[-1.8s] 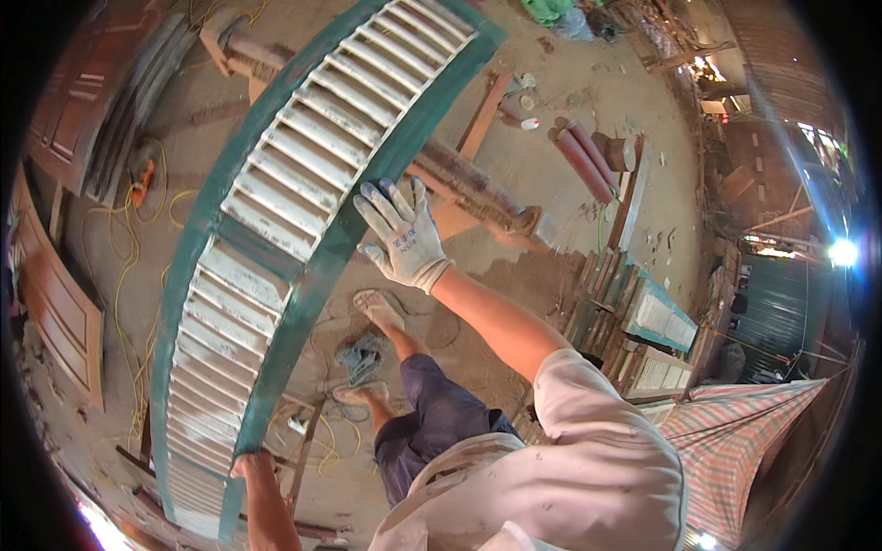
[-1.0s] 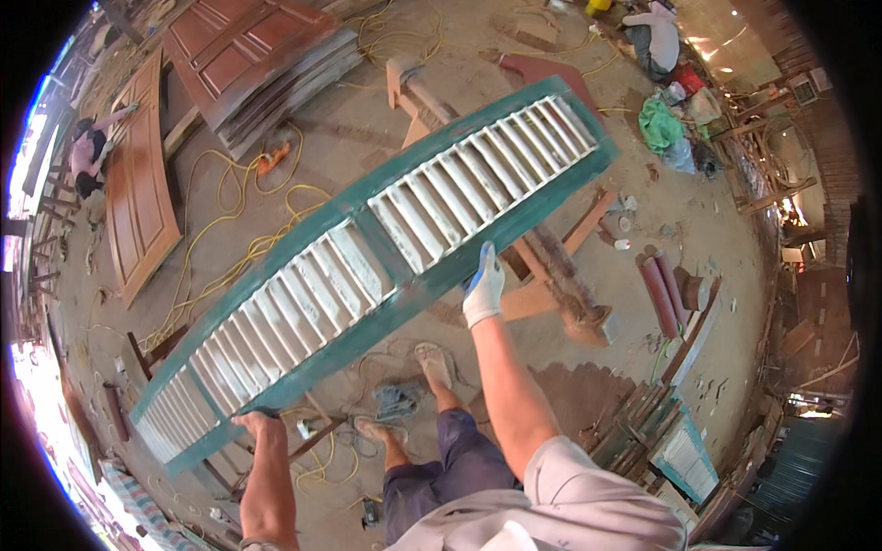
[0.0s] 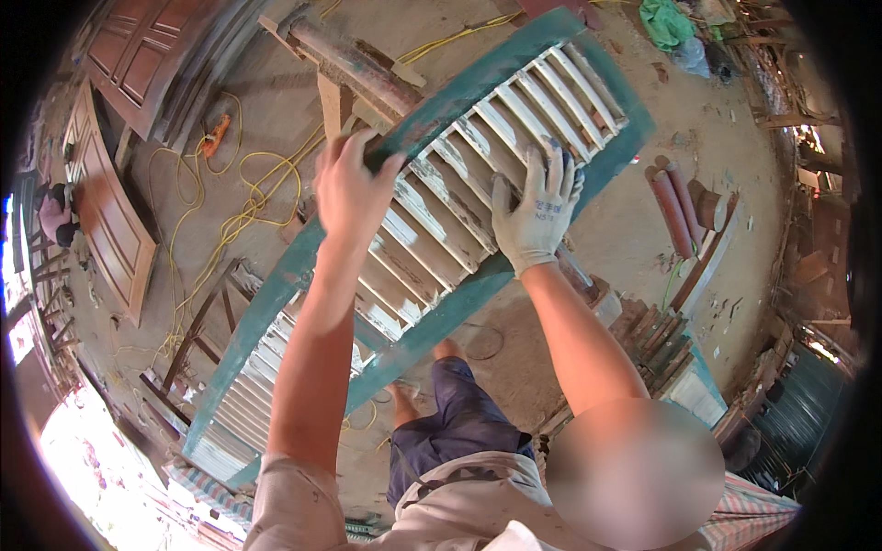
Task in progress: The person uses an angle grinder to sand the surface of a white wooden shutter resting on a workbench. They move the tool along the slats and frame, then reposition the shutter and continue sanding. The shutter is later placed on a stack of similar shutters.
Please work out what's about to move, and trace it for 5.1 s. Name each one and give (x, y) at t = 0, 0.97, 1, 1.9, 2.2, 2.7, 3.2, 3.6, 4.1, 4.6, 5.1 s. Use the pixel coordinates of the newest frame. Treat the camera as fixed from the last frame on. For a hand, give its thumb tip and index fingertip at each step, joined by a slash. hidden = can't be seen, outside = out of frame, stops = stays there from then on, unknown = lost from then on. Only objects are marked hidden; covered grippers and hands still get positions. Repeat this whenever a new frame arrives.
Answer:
green and white louvered shutter: (400, 282) (425, 254) (429, 252) (300, 372) (292, 361) (252, 406) (238, 420) stops
angle grinder: (398, 449) (398, 449) (398, 449) (398, 449) (398, 449) (398, 449) (398, 449) (398, 449) (398, 449) (390, 455) (314, 535)
yellow power cord: hidden hidden hidden (363, 451) (363, 451) (363, 451) (363, 451) (363, 451) (363, 451) (363, 451) (303, 521)
left hand: (396, 155)/(373, 136) (423, 133)/(392, 155) (421, 129)/(391, 154) (308, 357)/(266, 340) (349, 377)/(306, 358) (432, 472)/(433, 465) (488, 468)/(494, 463) (448, 485)/(453, 480) (392, 465)/(404, 461) (384, 451)/(387, 446) (321, 541)/(318, 528)
right hand: (499, 179)/(534, 148) (501, 194)/(536, 155) (500, 194)/(536, 156) (519, 151)/(544, 123) (509, 146)/(532, 114) (277, 443)/(252, 431) (267, 412)/(242, 401) (262, 403)/(240, 384) (277, 471)/(262, 467) (278, 483)/(257, 479) (287, 492)/(277, 479)

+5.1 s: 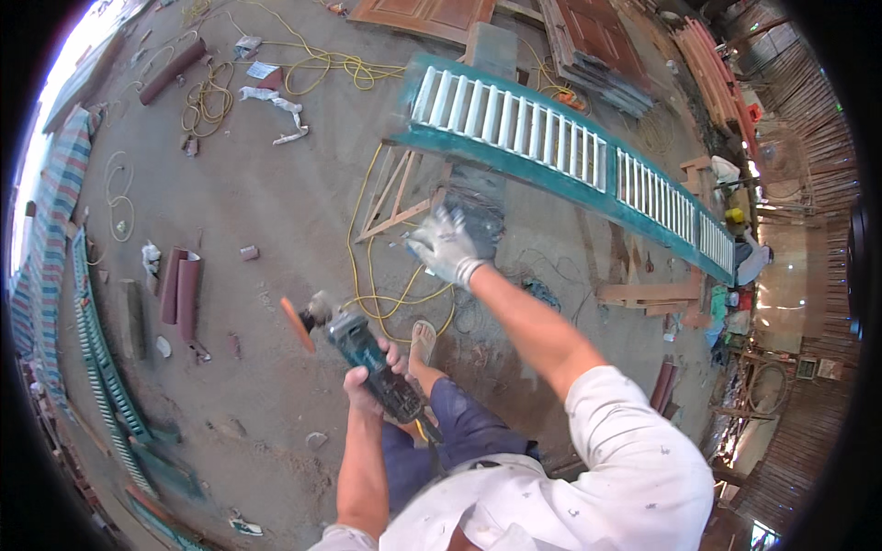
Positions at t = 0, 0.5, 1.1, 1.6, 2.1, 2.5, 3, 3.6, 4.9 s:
angle grinder: (361, 351) (497, 254) (471, 204) (410, 177) (389, 159) (412, 159) (456, 166) (434, 163) (412, 160)
yellow power cord: (379, 310) (431, 303) (368, 214) (353, 178) (356, 174) (362, 165) (367, 165) stops
left hand: (361, 373)/(381, 347) (521, 326)/(504, 298) (485, 273)/(479, 255) (422, 188)/(428, 213) (393, 163)/(406, 180) (415, 169)/(423, 192) (465, 176)/(468, 205) (444, 175)/(452, 194) (416, 170)/(427, 187)
right hand: (413, 253)/(420, 229) (491, 257)/(512, 215) (466, 197)/(481, 191) (395, 189)/(435, 166) (378, 178)/(411, 159) (397, 170)/(433, 155) (435, 178)/(476, 166) (430, 184)/(459, 168) (404, 177)/(437, 160)

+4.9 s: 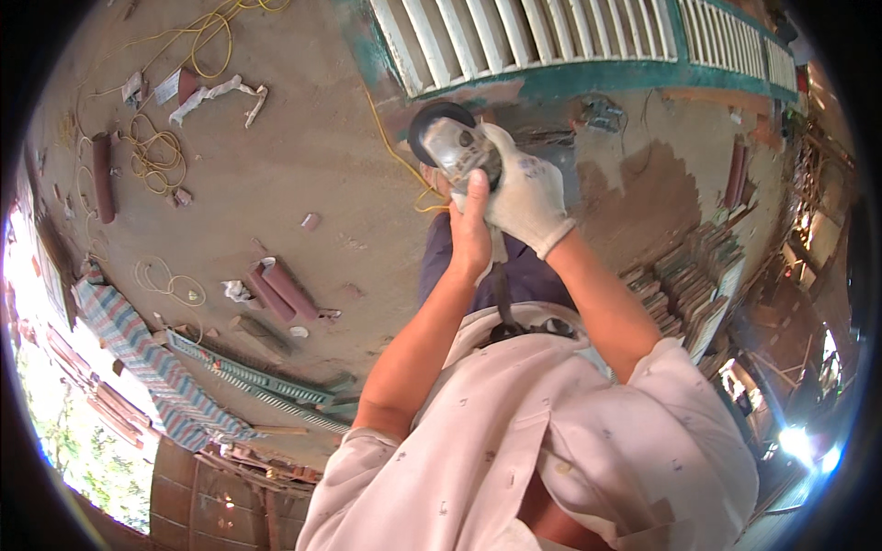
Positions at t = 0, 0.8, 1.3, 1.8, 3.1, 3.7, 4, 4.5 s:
angle grinder: (458, 152) (498, 134) (536, 122) (475, 139) (448, 155) (540, 127) (607, 117) (557, 117)
yellow power cord: (411, 176) (438, 172) (464, 168) (609, 199) (597, 215) (468, 168) (633, 221) (497, 159)
left hand: (475, 173)/(487, 158) (511, 153)/(515, 145) (558, 141)/(560, 138) (484, 161)/(500, 147) (456, 179)/(478, 160) (559, 147)/(566, 145) (620, 135)/(617, 144) (570, 137)/(574, 135)
right hand: (464, 187)/(486, 129) (500, 170)/(522, 112) (542, 152)/(565, 104) (489, 173)/(501, 118) (466, 186)/(476, 130) (548, 158)/(564, 112) (598, 143)/(627, 106) (568, 145)/(581, 101)

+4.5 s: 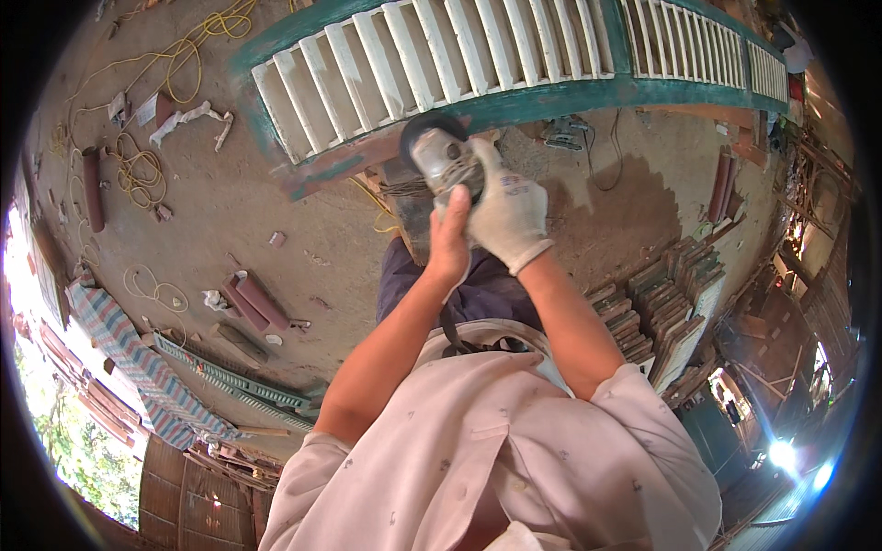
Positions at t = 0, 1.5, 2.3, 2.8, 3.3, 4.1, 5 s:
angle grinder: (446, 163) (439, 177) (507, 148) (551, 139) (550, 135) (578, 133) (548, 143)
yellow power cord: (379, 214) (555, 251) (567, 238) (575, 231) (519, 203) (531, 189) (524, 180)
left hand: (455, 186)/(475, 176) (449, 201)/(465, 182) (523, 171)/(528, 163) (563, 157)/(564, 161) (559, 154)/(559, 145) (584, 159)/(580, 150) (562, 162)/(565, 154)
right hand: (454, 193)/(476, 141) (451, 204)/(468, 156) (517, 181)/(539, 135) (553, 164)/(579, 126) (558, 163)/(579, 123) (590, 163)/(606, 136) (559, 172)/(572, 125)

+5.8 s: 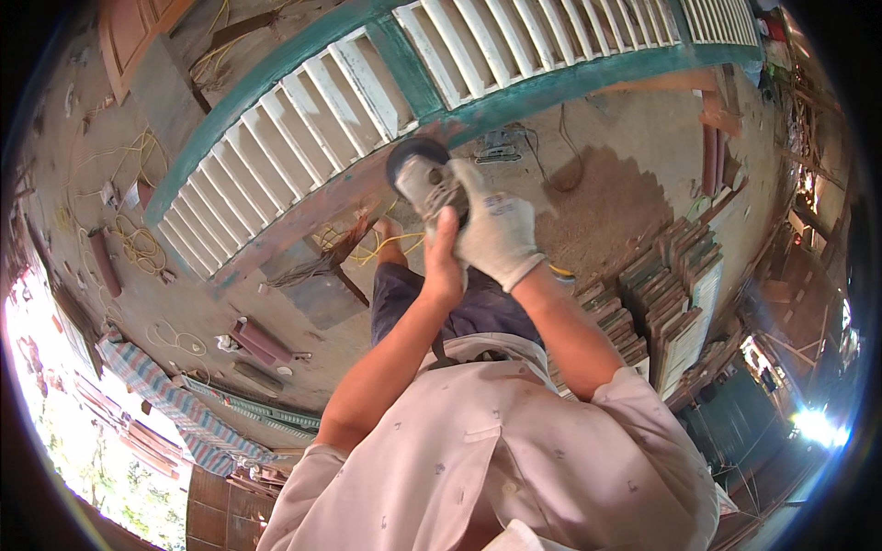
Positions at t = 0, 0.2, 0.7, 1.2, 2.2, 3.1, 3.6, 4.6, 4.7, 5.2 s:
angle grinder: (430, 186) (455, 164) (448, 173) (556, 127) (534, 131) (544, 126) (620, 108) (742, 322) (741, 341) (737, 319)
yellow power cord: (393, 241) (407, 235) (420, 229) (479, 224) (472, 223) (487, 220) (605, 239) (527, 300) (535, 312) (533, 299)
left hand: (445, 208)/(461, 191) (467, 190)/(482, 177) (469, 196)/(480, 178) (574, 145)/(573, 153) (551, 152)/(552, 154) (562, 142)/(563, 143) (638, 124)/(627, 142) (449, 348)/(440, 343) (452, 354)/(444, 348) (466, 352)/(456, 345)
right hand: (442, 220)/(458, 163) (465, 200)/(486, 146) (466, 202)/(480, 152) (547, 157)/(583, 117) (536, 162)/(562, 123) (556, 150)/(577, 116) (615, 126)/(640, 106) (793, 343)/(788, 303) (784, 359)/(781, 324) (784, 333)/(785, 300)

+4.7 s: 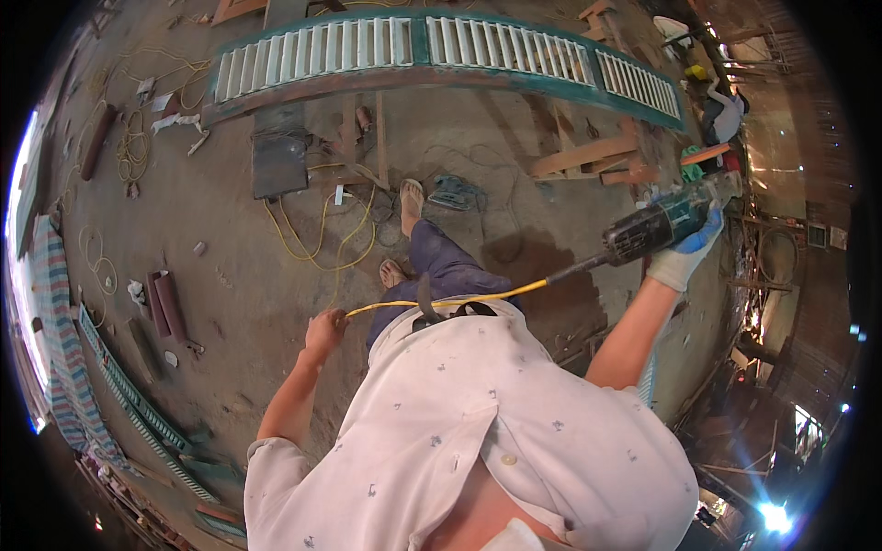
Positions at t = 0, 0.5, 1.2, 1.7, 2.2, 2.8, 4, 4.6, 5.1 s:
angle grinder: (667, 220) (656, 215) (652, 145) (535, 80) (445, 99) (480, 92) (548, 100) (535, 102) (587, 109)
yellow power cord: (448, 300) (449, 259) (574, 188) (449, 86) (538, 109) (556, 109) (503, 103) (599, 140) (524, 110)
left hand: (348, 318)/(342, 314) (366, 289)/(358, 284) (808, 89)/(804, 115) (546, 105)/(532, 120) (453, 103)/(465, 117) (492, 95)/(495, 109) (562, 107)/(561, 122) (550, 109)/(550, 123) (600, 115)/(594, 132)
right hand: (717, 202)/(695, 181) (710, 207)/(697, 186) (668, 131)/(664, 126) (533, 93)/(544, 71) (451, 108)/(456, 86) (486, 102)/(493, 82) (548, 105)/(558, 93) (543, 113)/(549, 99) (585, 113)/(599, 106)

